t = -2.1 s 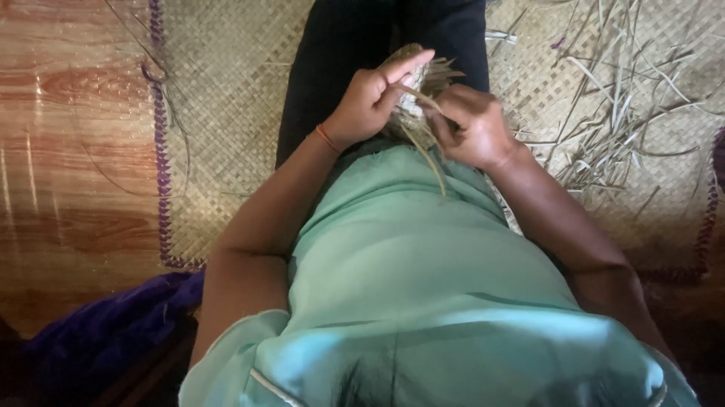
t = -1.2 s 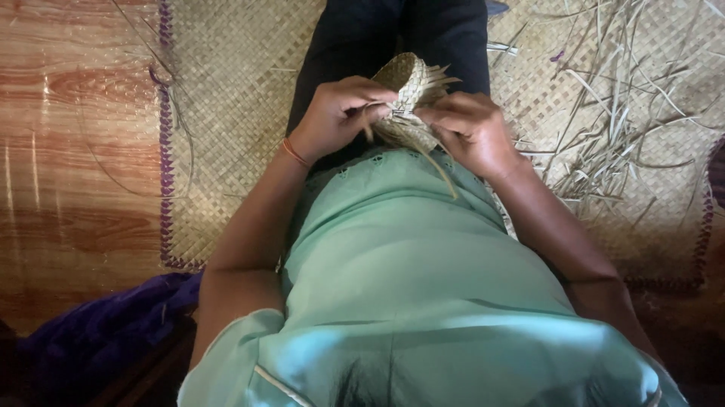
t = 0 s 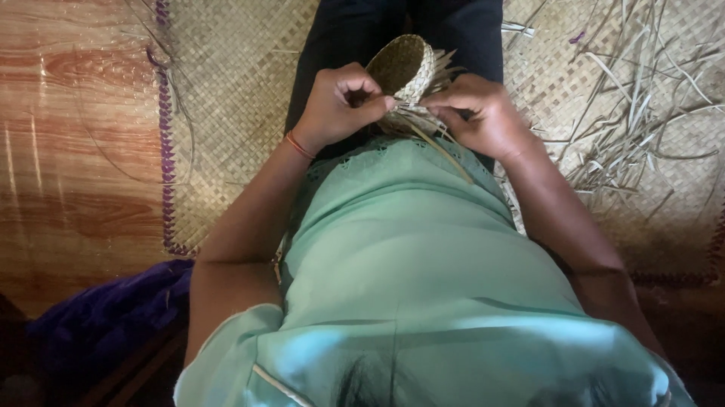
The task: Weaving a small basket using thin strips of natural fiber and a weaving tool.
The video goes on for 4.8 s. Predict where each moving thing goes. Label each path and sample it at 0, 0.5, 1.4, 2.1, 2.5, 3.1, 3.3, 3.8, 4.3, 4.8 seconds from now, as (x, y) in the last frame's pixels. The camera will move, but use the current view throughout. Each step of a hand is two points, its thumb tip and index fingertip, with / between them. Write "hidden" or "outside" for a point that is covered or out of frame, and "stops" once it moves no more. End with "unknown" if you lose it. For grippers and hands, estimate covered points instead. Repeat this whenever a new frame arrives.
thin metal weaving tool: (419, 107) (423, 106) (426, 107) (451, 105) (461, 91) (457, 94) (458, 90) (457, 80) stops
left hand: (390, 104)/(376, 107) (391, 109)/(379, 111) (394, 111)/(380, 119) (400, 110)/(388, 114) (401, 114)/(394, 116) (399, 97)/(394, 98) (396, 100)/(391, 98) (394, 109)/(386, 108) (405, 110)/(393, 92) (400, 106)/(395, 101)
right hand: (433, 111)/(425, 102) (439, 111)/(426, 103) (441, 111)/(430, 104) (454, 105)/(439, 99) (438, 105)/(443, 102) (432, 108)/(437, 99) (428, 111)/(437, 96) (419, 104)/(435, 100) stops

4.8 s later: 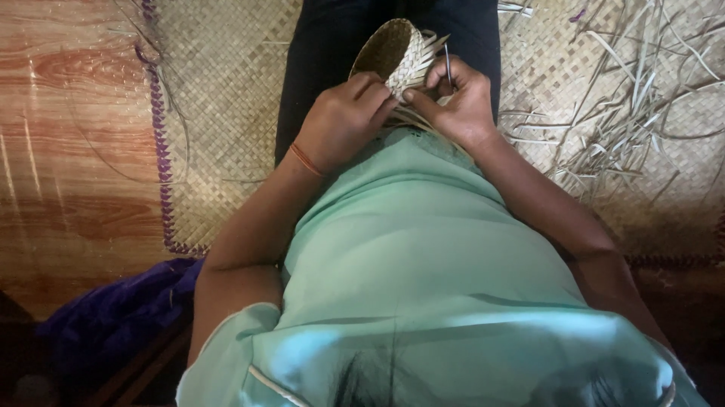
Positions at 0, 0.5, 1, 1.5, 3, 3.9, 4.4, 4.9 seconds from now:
small woven fiber basket: (401, 66) (399, 66) (401, 67) (400, 68) (416, 49) (421, 55) stops
thin metal weaving tool: (449, 67) (448, 67) (445, 67) (443, 68) (488, 52) (424, 81) (425, 81) (455, 78)
left hand: (393, 97)/(387, 92) (388, 104)/(379, 104) (386, 103)/(380, 90) (380, 103)/(373, 84) (397, 66)/(374, 48) (401, 69)/(376, 55) (404, 69)/(380, 58) (407, 74)/(385, 55)
right hand: (410, 95)/(429, 91) (411, 95)/(428, 92) (408, 96)/(426, 92) (406, 97)/(426, 92) (492, 70)/(501, 21) (438, 93)/(435, 83) (436, 92)/(432, 86) (444, 88)/(450, 61)

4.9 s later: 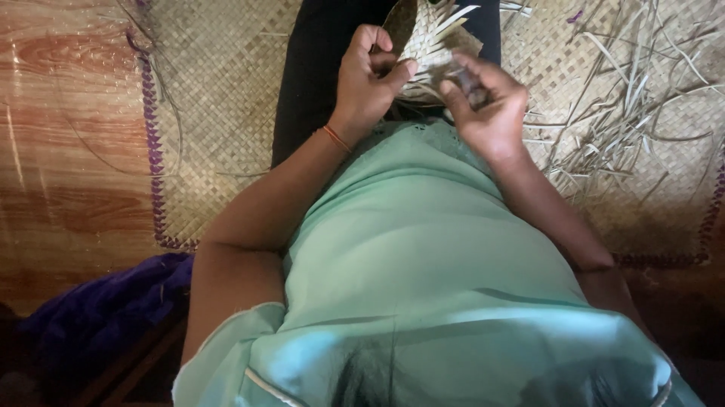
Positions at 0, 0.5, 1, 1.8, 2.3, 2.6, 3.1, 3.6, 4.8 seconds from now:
small woven fiber basket: (429, 50) (428, 51) (425, 53) (419, 71) (416, 70) (413, 66) stops
thin metal weaving tool: (460, 75) (457, 75) (457, 71) (478, 52) (515, 57) (565, 44) (487, 57) (484, 58) (460, 77)
left hand: (411, 69)/(389, 49) (418, 73)/(390, 51) (427, 80)/(401, 67) (390, 78)/(389, 67) (383, 80)/(389, 66) (376, 77)/(383, 46) (385, 85)/(394, 35) (393, 83)/(385, 27) (394, 66)/(414, 43)
right hand: (448, 84)/(456, 56) (438, 80)/(441, 67) (432, 90)/(445, 82) (460, 73)/(468, 75) (489, 72)/(494, 74) (530, 55)/(535, 55) (457, 73)/(462, 67) (450, 80)/(463, 74) (446, 87)/(447, 82)

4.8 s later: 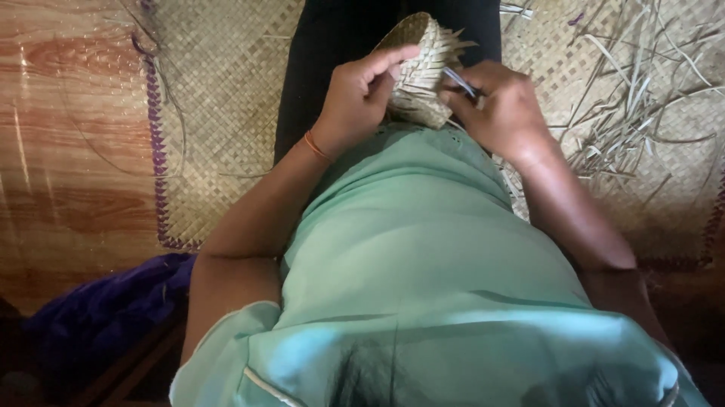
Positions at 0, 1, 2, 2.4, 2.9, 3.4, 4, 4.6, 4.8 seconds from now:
thin metal weaving tool: (461, 84) (493, 89) (426, 84) (420, 83) hidden hidden (432, 98) (435, 96) (426, 103)
left hand: (397, 73)/(416, 50) (407, 89)/(431, 42) (403, 80)/(420, 27) (404, 83)/(403, 16) (400, 84)/(400, 14) (404, 89)/(394, 9) (403, 114)/(400, 22) (406, 114)/(408, 100) (404, 114)/(399, 108)
right hand: (448, 93)/(449, 88) (446, 98)/(447, 103) (454, 92)/(441, 86) (447, 96)/(433, 85) (448, 98)/(427, 88) (441, 94)/(430, 93) (442, 98)/(439, 102) (443, 99)/(438, 96) (435, 104)/(431, 103)

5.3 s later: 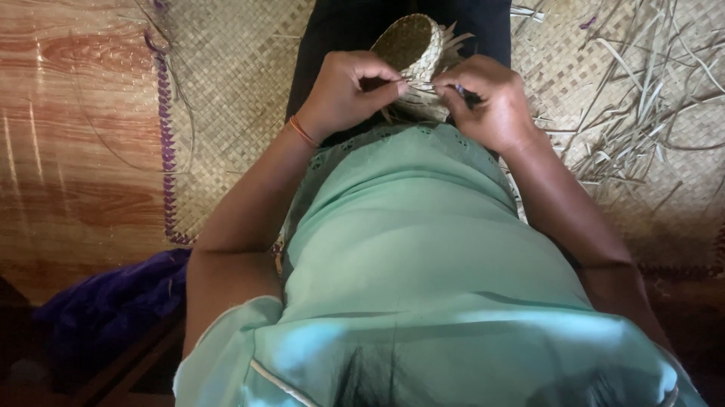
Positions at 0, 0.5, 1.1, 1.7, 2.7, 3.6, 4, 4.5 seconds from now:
left hand: (402, 89)/(400, 84) (395, 89)/(397, 83) (398, 88)/(397, 80) (396, 90)/(392, 87) (398, 87)/(395, 87) (404, 84)/(398, 75) (401, 49)/(382, 61) (398, 61)/(382, 77)
right hand: (440, 91)/(439, 87) (434, 84)/(434, 79) (437, 82)/(435, 75) (433, 81)/(433, 77) (431, 82)/(430, 76) (430, 81)/(430, 73) (426, 82)/(424, 75) (429, 85)/(418, 75)

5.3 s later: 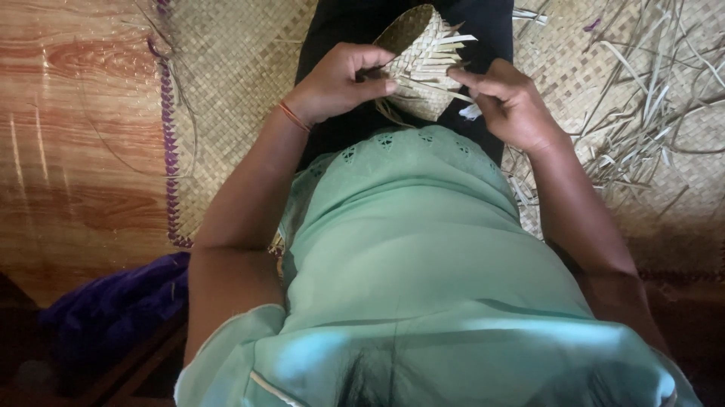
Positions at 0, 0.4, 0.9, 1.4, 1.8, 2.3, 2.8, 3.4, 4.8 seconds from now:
thin metal weaving tool: (468, 102) (467, 100) (468, 100) (474, 98) (483, 99) (493, 102) (515, 83) (476, 105) (454, 79)
left hand: (393, 89)/(404, 70) (402, 75)/(414, 56) (405, 74)/(407, 68) (398, 95)/(402, 72) (400, 78)/(405, 36) (387, 60)/(393, 13) (396, 84)/(411, 19) (393, 87)/(405, 17) (404, 70)/(418, 34)
right hand: (475, 94)/(453, 77) (472, 92)/(451, 75) (473, 89)/(453, 74) (484, 90)/(464, 77) (492, 89)/(472, 76) (503, 85)/(481, 79) (515, 81)/(511, 65) (466, 112)/(475, 110) (460, 71)/(440, 51)

